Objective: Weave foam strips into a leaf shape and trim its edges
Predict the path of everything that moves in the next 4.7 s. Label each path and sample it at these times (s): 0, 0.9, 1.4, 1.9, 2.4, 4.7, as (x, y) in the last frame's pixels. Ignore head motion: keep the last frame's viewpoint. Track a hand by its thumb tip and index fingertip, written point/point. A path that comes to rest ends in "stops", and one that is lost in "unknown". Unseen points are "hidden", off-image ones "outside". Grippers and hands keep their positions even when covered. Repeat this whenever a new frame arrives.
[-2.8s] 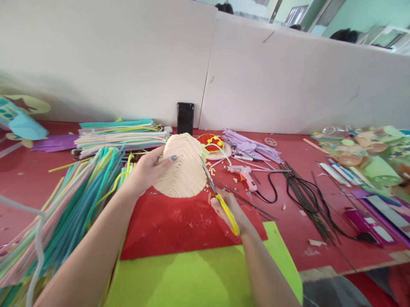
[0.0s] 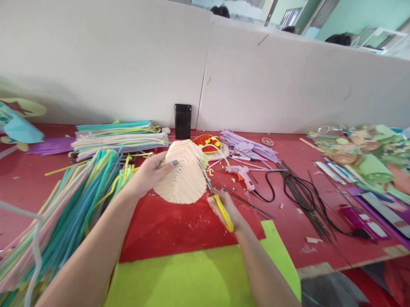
cream woven leaf: (183, 172) (188, 172) (191, 174) (195, 174) (185, 166) (199, 203)
yellow-handled scissors: (215, 196) (220, 195) (221, 197) (224, 197) (221, 191) (243, 185)
left hand: (177, 163)/(179, 157) (182, 165)/(182, 159) (185, 165)/(183, 157) (189, 164)/(187, 158) (178, 157)/(177, 150) (197, 196)/(198, 192)
right hand: (206, 195)/(214, 204) (214, 194)/(207, 198) (210, 196)/(205, 194) (210, 194)/(215, 201) (212, 189)/(210, 197) (228, 179)/(222, 182)

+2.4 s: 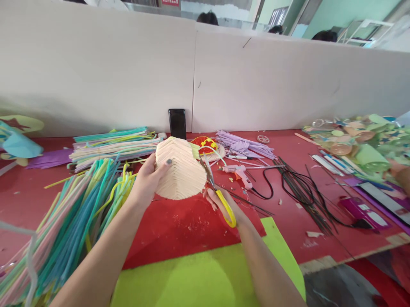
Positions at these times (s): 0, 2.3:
cream woven leaf: (179, 169) (194, 205)
yellow-handled scissors: (217, 191) (238, 184)
left hand: (171, 161)/(171, 154) (192, 197)/(193, 194)
right hand: (207, 190)/(207, 198) (222, 179)/(218, 182)

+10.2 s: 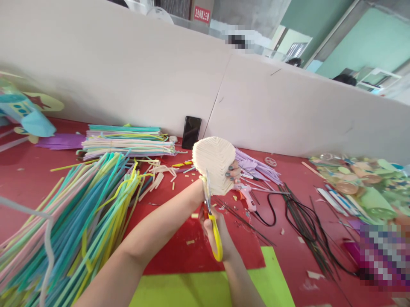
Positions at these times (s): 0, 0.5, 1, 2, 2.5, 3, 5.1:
cream woven leaf: hidden hidden (218, 168) (216, 168) (215, 168) (207, 161) (187, 204)
yellow-handled scissors: (211, 217) (214, 217) (215, 217) (213, 213) (215, 212) (214, 220) (229, 276)
right hand: (201, 218)/(198, 217) (205, 216)/(198, 212) (203, 215)/(199, 212) (203, 208)/(199, 214) (203, 206)/(198, 211) (204, 219)/(197, 221) (208, 201)/(205, 200)

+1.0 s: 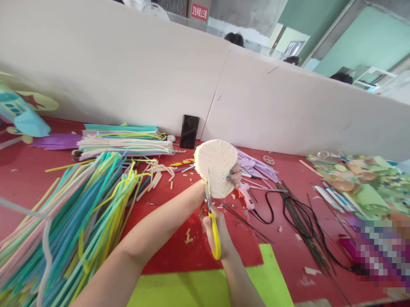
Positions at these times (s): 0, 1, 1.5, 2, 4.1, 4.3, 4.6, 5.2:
cream woven leaf: (217, 166) (214, 167) (213, 167) (205, 160) (185, 200) (197, 192) (200, 195) (197, 189)
yellow-handled scissors: (212, 216) (211, 212) (212, 211) (211, 219) (226, 274) stops
right hand: (201, 214)/(197, 211) (201, 207)/(198, 212) (201, 205)/(197, 210) (202, 217)/(195, 220) (206, 200)/(204, 199) (220, 195)/(217, 194) (221, 195)/(218, 191) (217, 197)/(209, 189)

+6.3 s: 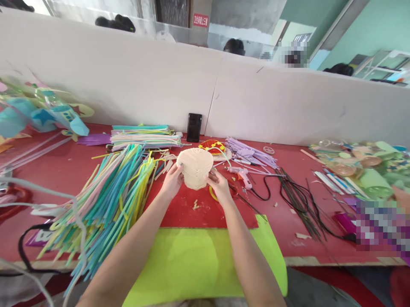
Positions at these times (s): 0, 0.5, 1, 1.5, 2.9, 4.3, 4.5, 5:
cream woven leaf: (195, 168) (198, 174) (196, 181) (193, 184) (187, 207) stops
left hand: (184, 165)/(185, 162) (171, 159)/(184, 156) (187, 170)/(186, 161) (175, 164)/(184, 165) (163, 162)/(178, 165) (168, 176)/(181, 179) stops
right hand: (205, 177)/(207, 168) (211, 174)/(210, 171) (210, 176)/(207, 174) (208, 179)/(206, 179) (209, 163)/(198, 163) (209, 176)/(195, 176) (209, 177)/(195, 176) (224, 181)/(210, 177)

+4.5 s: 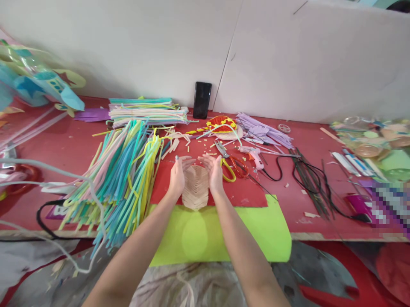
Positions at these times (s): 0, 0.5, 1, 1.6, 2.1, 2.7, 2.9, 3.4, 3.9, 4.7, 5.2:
left hand: (178, 156)/(191, 159) (176, 157)/(191, 160) (169, 155)/(187, 157) (175, 156)/(189, 158) (175, 157)/(188, 158) (174, 155)/(188, 157) (178, 156)/(190, 159) (181, 158)/(193, 158) (180, 156)/(192, 157) (175, 156)/(190, 157) (175, 156)/(189, 157)
right hand: (220, 156)/(204, 156) (237, 161)/(222, 157) (238, 162)/(223, 158) (236, 161)/(222, 158) (237, 161)/(222, 158) (236, 161)/(222, 158) stops

